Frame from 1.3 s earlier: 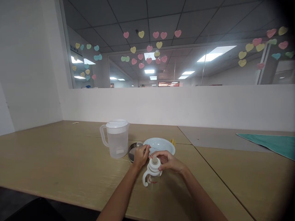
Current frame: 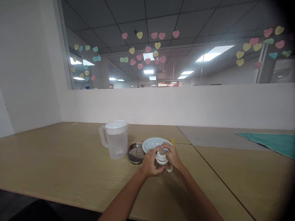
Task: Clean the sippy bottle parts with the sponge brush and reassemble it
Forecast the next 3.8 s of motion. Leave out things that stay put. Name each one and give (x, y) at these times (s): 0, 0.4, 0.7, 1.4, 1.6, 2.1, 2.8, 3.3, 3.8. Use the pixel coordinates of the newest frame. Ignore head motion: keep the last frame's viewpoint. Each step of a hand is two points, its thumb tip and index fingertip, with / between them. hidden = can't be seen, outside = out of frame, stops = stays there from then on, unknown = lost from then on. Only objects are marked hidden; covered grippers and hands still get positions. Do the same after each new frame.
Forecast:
left hand: (164, 167)/(160, 146) (164, 167)/(160, 148) (164, 167)/(159, 152) (164, 166)/(161, 147) (165, 167)/(160, 147) (166, 167)/(162, 153) (167, 166)/(162, 156) (159, 160)/(157, 150) (141, 150)/(142, 145)
right hand: (165, 153)/(160, 152) (165, 151)/(160, 151) (169, 152)/(164, 153) (170, 146)/(166, 145) (171, 144)/(165, 148) (172, 144)/(168, 151) (171, 145)/(167, 149) (171, 145)/(166, 149) (167, 144)/(164, 151)

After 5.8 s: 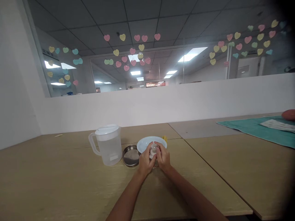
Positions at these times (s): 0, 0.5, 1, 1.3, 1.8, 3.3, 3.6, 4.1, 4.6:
left hand: (155, 154)/(152, 143) (156, 154)/(152, 143) (156, 158)/(148, 142) (157, 160)/(149, 142) stops
right hand: (158, 149)/(155, 143) (159, 149)/(155, 142) (157, 151)/(154, 142) (156, 151)/(155, 142) (156, 149)/(155, 142) (159, 146)/(154, 144) (159, 145)/(154, 145) (156, 148)/(154, 148) (153, 154)/(152, 147)

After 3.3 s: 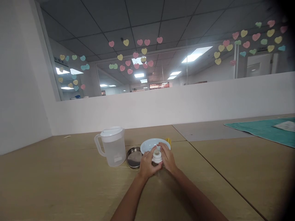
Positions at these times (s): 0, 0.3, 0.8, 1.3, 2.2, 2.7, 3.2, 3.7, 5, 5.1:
white bottle collar with nipple: (157, 157) (157, 155) (157, 156) (157, 156) (156, 153) (160, 146) (174, 137) (169, 141) (167, 146) (167, 146)
left hand: (160, 162)/(156, 147) (160, 162)/(156, 146) (159, 163)/(156, 146) (160, 163)/(153, 145) (159, 162)/(149, 144) (160, 163)/(150, 144) (160, 162)/(152, 144) (161, 162)/(153, 145) stops
right hand: (162, 148)/(157, 145) (162, 147)/(157, 147) (159, 150)/(157, 150) (155, 156)/(155, 148) (162, 147)/(162, 140) (160, 148)/(160, 143) (174, 138)/(175, 139) (168, 143)/(173, 141) (167, 148)/(167, 145) (167, 148)/(167, 145)

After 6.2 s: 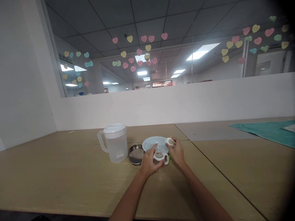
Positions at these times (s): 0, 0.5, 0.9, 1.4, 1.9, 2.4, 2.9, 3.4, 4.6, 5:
translucent plastic pitcher with lid: (116, 144) (116, 144) (116, 144) (116, 144) (116, 144) (116, 144) (116, 143) (116, 142) (139, 136) (138, 136)
left hand: (162, 160)/(157, 144) (163, 160)/(157, 144) (163, 160)/(157, 144) (163, 160)/(157, 144) (163, 160)/(157, 144) (163, 161)/(157, 144) (129, 144)/(117, 142) (126, 144)/(106, 149) (140, 147)/(127, 138) (138, 148)/(123, 138)
right hand: (167, 143)/(171, 139) (165, 144)/(167, 142) (169, 147)/(166, 143) (170, 150)/(162, 148) (169, 146)/(165, 145) (165, 145)/(164, 148) (166, 144)/(164, 148) (162, 148)/(165, 156) stops

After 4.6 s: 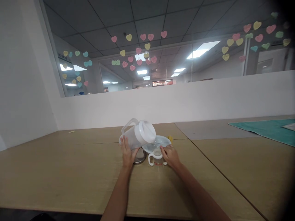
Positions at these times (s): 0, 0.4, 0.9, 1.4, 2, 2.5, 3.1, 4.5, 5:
translucent plastic pitcher with lid: (138, 135) (137, 135) (141, 139) (139, 136) (137, 138) (125, 135) (115, 139) (118, 141) (118, 141)
left hand: (139, 146)/(126, 137) (137, 147)/(122, 137) (137, 147)/(126, 137) (136, 145)/(126, 137) (135, 146)/(129, 137) (130, 143)/(115, 139) (125, 143)/(107, 146) (153, 149)/(155, 149) (149, 146)/(149, 147)
right hand: (161, 147)/(163, 155) (161, 147)/(163, 155) (161, 147)/(163, 155) (161, 146)/(163, 154) (161, 146)/(163, 154) (161, 146)/(163, 154) (161, 146)/(162, 154) (167, 152)/(168, 149) (169, 152)/(169, 150)

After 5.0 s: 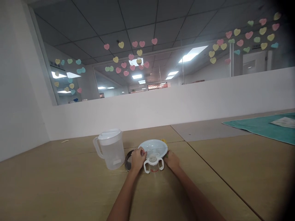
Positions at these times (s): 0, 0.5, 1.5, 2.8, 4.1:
white bottle collar with nipple: hidden (137, 150) (137, 151) (127, 145) hidden
yellow sponge brush with green handle: (165, 142) (160, 143) (147, 146) (150, 144) (154, 151)
left hand: (145, 152)/(145, 153) (141, 149)/(132, 143) (143, 149)/(139, 148) (130, 147)/(129, 148) (140, 150)/(142, 153)

